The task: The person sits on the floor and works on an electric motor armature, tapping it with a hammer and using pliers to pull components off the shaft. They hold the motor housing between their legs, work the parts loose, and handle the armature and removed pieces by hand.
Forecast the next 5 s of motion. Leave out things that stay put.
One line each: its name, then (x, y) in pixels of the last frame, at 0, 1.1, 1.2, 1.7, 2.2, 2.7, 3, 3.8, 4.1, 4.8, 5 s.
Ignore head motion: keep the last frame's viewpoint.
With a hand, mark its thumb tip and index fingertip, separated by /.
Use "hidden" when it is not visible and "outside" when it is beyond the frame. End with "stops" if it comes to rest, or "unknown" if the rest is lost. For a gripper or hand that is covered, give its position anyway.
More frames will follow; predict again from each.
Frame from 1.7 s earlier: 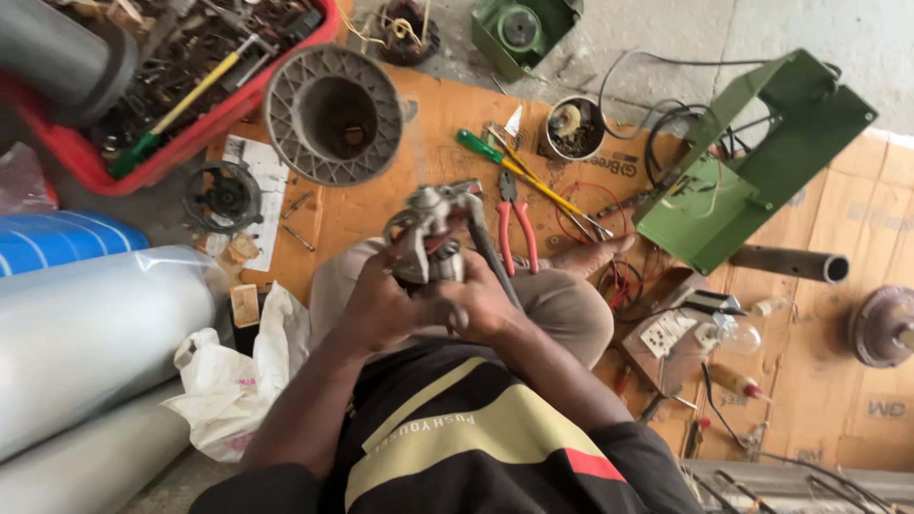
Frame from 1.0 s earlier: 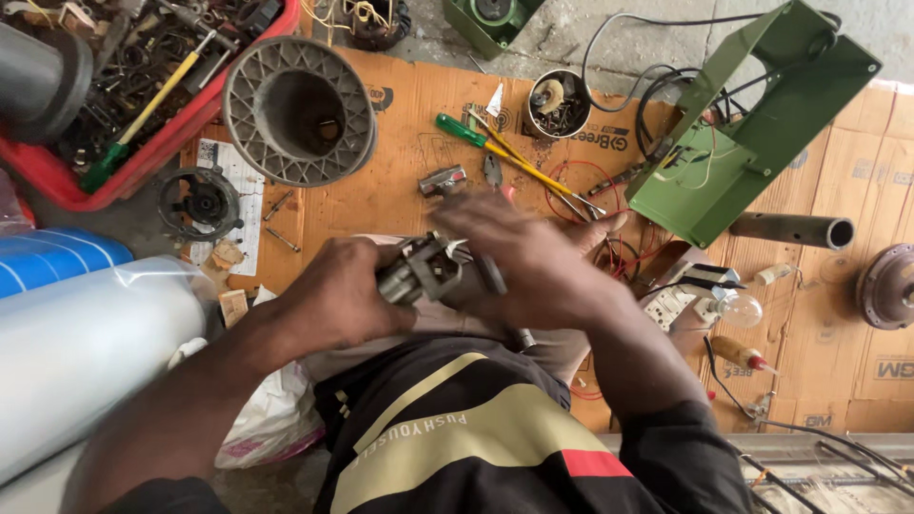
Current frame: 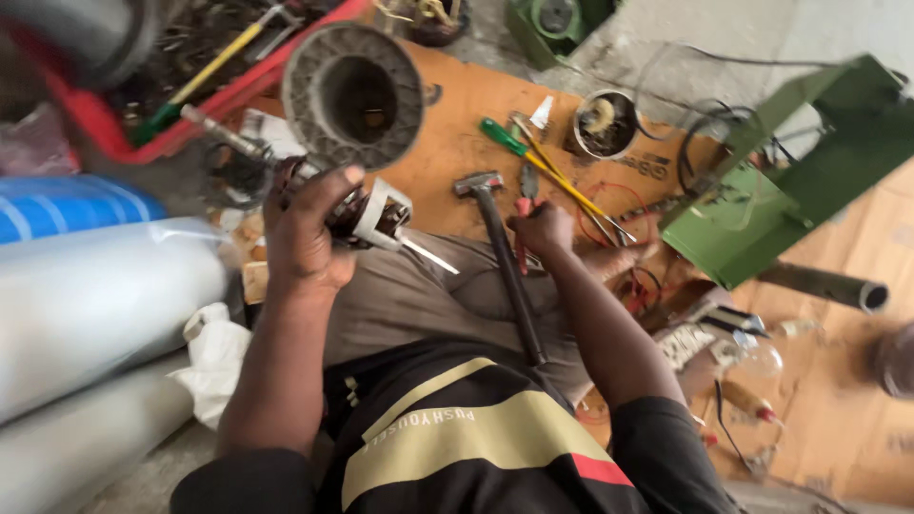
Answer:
motor armature with metal end bracket: (340, 204) (250, 107) (249, 104) (121, 36) (192, 42) (219, 60) (151, 36) (168, 48) (241, 72) (283, 137) (286, 184)
red-handled pliers: (526, 203) (480, 258) (479, 256) (494, 240) (468, 246) (455, 263) (421, 297) (417, 282) (439, 282) (447, 271) (445, 283)
thin metal rod: (428, 256) (393, 173) (391, 175) (314, 152) (335, 163) (345, 165) (301, 183) (298, 179) (340, 187) (360, 196) (361, 227)
left hand: (349, 174)/(329, 165) (240, 67)/(231, 57) (245, 68)/(236, 53) outside outside outside outside outside (201, 14)/(207, 22) (273, 76)/(266, 73) (285, 135)/(279, 138)
right hand: (503, 211)/(528, 213) (491, 322)/(493, 299) (490, 320)/(493, 295) (492, 310)/(498, 299) (478, 308)/(484, 294) (474, 325)/(482, 295) (496, 356)/(501, 378) (483, 359)/(475, 358) (489, 352)/(479, 347) (491, 331)/(485, 320) (494, 342)/(486, 330)

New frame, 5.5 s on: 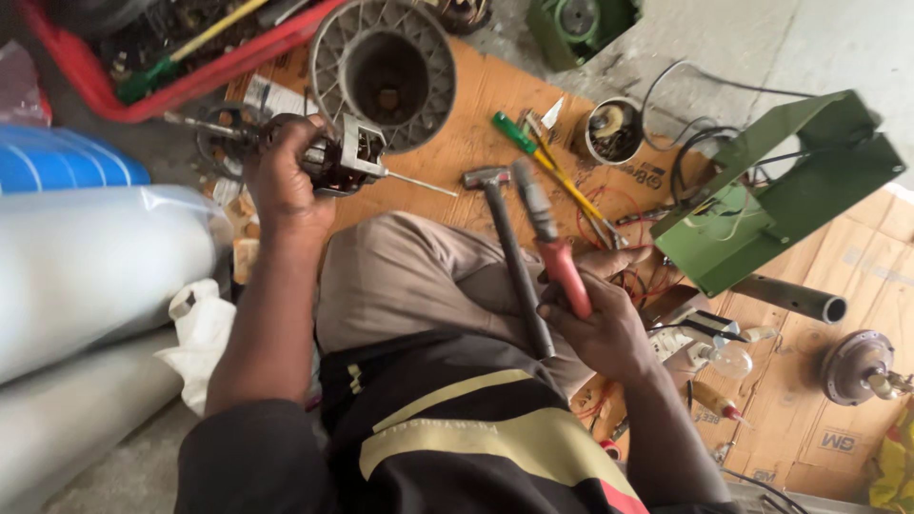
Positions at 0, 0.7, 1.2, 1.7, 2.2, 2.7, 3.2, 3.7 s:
motor armature with metal end bracket: (321, 151) (369, 91) (393, 99) (358, 69) (300, 16) (335, 71) (376, 107) (385, 95)
red-handled pliers: (551, 243) (551, 215) (650, 277) (851, 226) (551, 201) (586, 228) (565, 286) (531, 280)
thin metal rod: (421, 183) (477, 118) (504, 129) (476, 104) (446, 58) (458, 127) (466, 195) (462, 187)
left hand: (310, 122)/(297, 124) (353, 72)/(336, 45) (369, 64)/(358, 54) (329, 29)/(311, 22) outside (289, 13)/(313, 13) (357, 58)/(369, 64) (388, 57)/(384, 45)
right hand: (539, 314)/(550, 279) (519, 312)/(514, 308) (554, 296)/(569, 268) (727, 280)/(754, 271) (528, 280)/(524, 263) (572, 300)/(577, 285) (564, 358)/(566, 344) (535, 353)/(540, 326)

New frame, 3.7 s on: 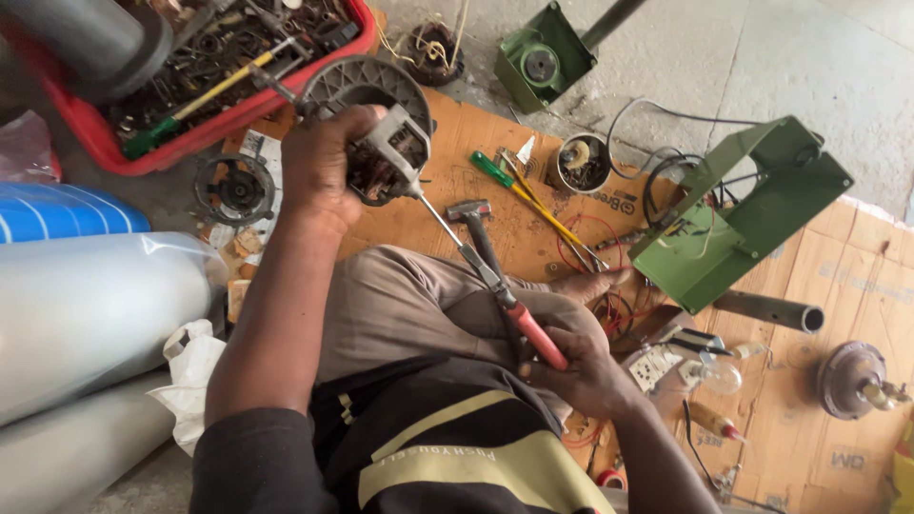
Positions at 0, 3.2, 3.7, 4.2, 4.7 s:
motor armature with metal end bracket: (368, 146) hidden (355, 119) (379, 62) (379, 62)
red-handled pliers: (513, 306) (603, 304) (565, 315) (564, 312) (551, 313)
thin metal rod: (441, 221) (550, 216) (517, 221) (523, 215) (514, 219)
right hand: (521, 374)/(524, 349) (587, 340)/(571, 280) (573, 388)/(563, 350) (564, 393)/(560, 358) (551, 381)/(554, 311)

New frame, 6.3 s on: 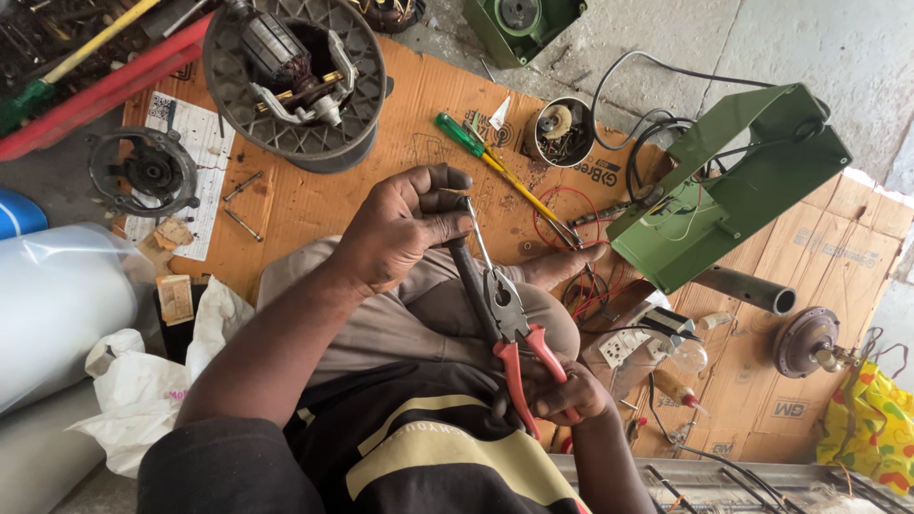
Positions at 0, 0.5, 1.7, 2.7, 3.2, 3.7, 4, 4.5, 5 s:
motor armature with metal end bracket: (288, 66) (287, 61) (128, 157) (39, 361) (366, 302) (365, 284) stops
red-handled pliers: (516, 334) (559, 285) (533, 234) (532, 255) stops
thin metal rod: (478, 234) (520, 200) hidden hidden hidden hidden hidden hidden hidden
left hand: (465, 224)/(468, 186) (314, 85)/(272, 30) (121, 84)/(103, 64) outside (321, 334)/(303, 317) (344, 300)/(312, 254) (336, 297)/(301, 258) (345, 299)/(307, 264) (349, 304)/(310, 267)
right hand: (550, 416)/(501, 352) (574, 352)/(564, 340) (542, 263)/(539, 244) (581, 244)/(571, 230) (407, 320)/(377, 279) (398, 322)/(397, 247) (403, 305)/(389, 266) stops

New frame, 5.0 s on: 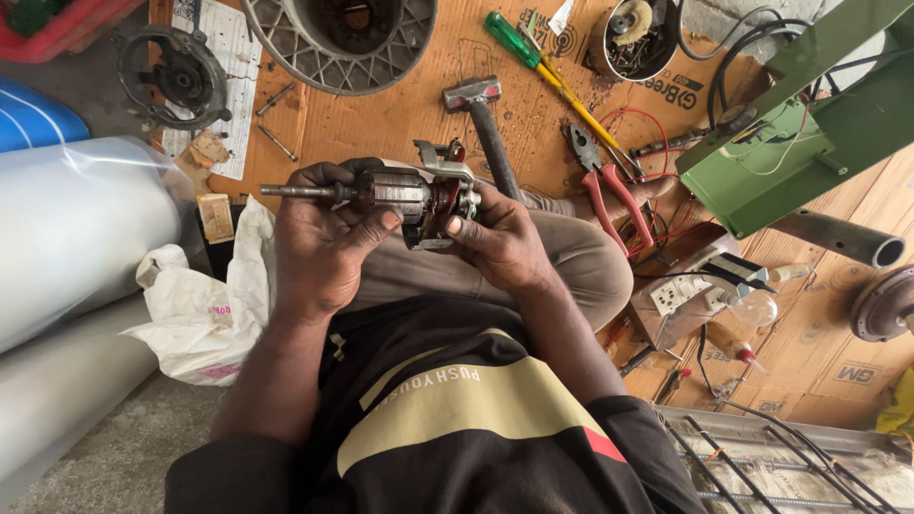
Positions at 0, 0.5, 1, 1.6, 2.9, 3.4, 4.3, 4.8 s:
motor armature with metal end bracket: (407, 194) (405, 195) (407, 194) (424, 186) (430, 188) (435, 190) (441, 191) (449, 191)
left hand: (388, 220)/(348, 178) (387, 223)/(346, 177) (395, 227)/(352, 176) (402, 202)/(376, 168) (382, 185)/(377, 163) (381, 182)/(377, 161) (417, 166)/(398, 146) (445, 164)/(426, 146)
right hand: (452, 222)/(437, 179) (450, 225)/(436, 180) (455, 219)/(438, 183) (466, 208)/(457, 172) (478, 212)/(470, 189) (486, 214)/(466, 186) (477, 242)/(458, 197) (473, 241)/(451, 191)

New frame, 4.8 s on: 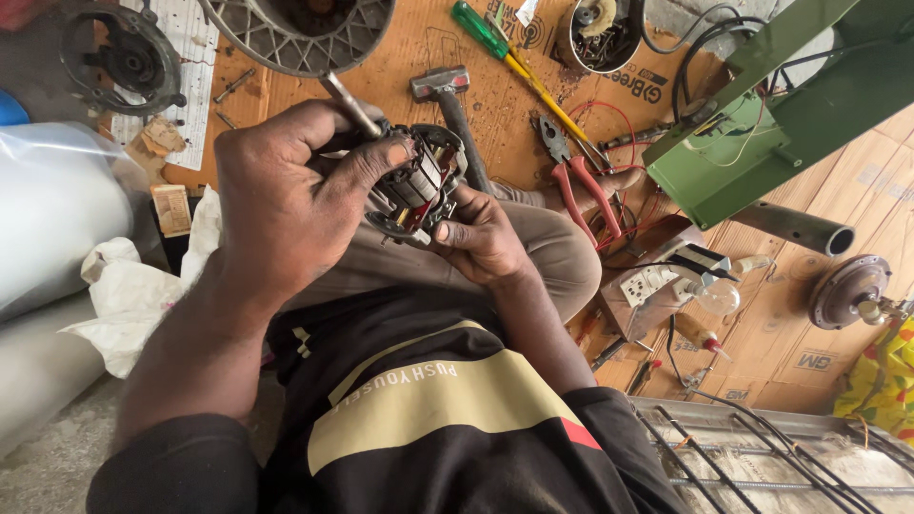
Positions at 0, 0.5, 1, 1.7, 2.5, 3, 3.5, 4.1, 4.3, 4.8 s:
motor armature with metal end bracket: (411, 177) (402, 174) (389, 180) (326, 178) (236, 177) (316, 130) (372, 161) (353, 167) (353, 172) (351, 178)
left hand: (402, 145)/(382, 127) (389, 129)/(367, 121) (377, 143)/(352, 124) (339, 139)/(305, 104) (192, 162)/(142, 123) (344, 173)/(338, 124) (279, 147)/(297, 118) (318, 161)/(298, 115) (321, 167)/(309, 122) (321, 176)/(311, 124)
right hand: (439, 230)/(416, 180) (436, 231)/(414, 185) (421, 242)/(395, 203) (355, 231)/(314, 193) (292, 239)/(247, 178) (438, 152)/(368, 91) (398, 221)/(392, 90) (373, 213)/(360, 188) (376, 216)/(358, 193) (376, 226)/(352, 200)

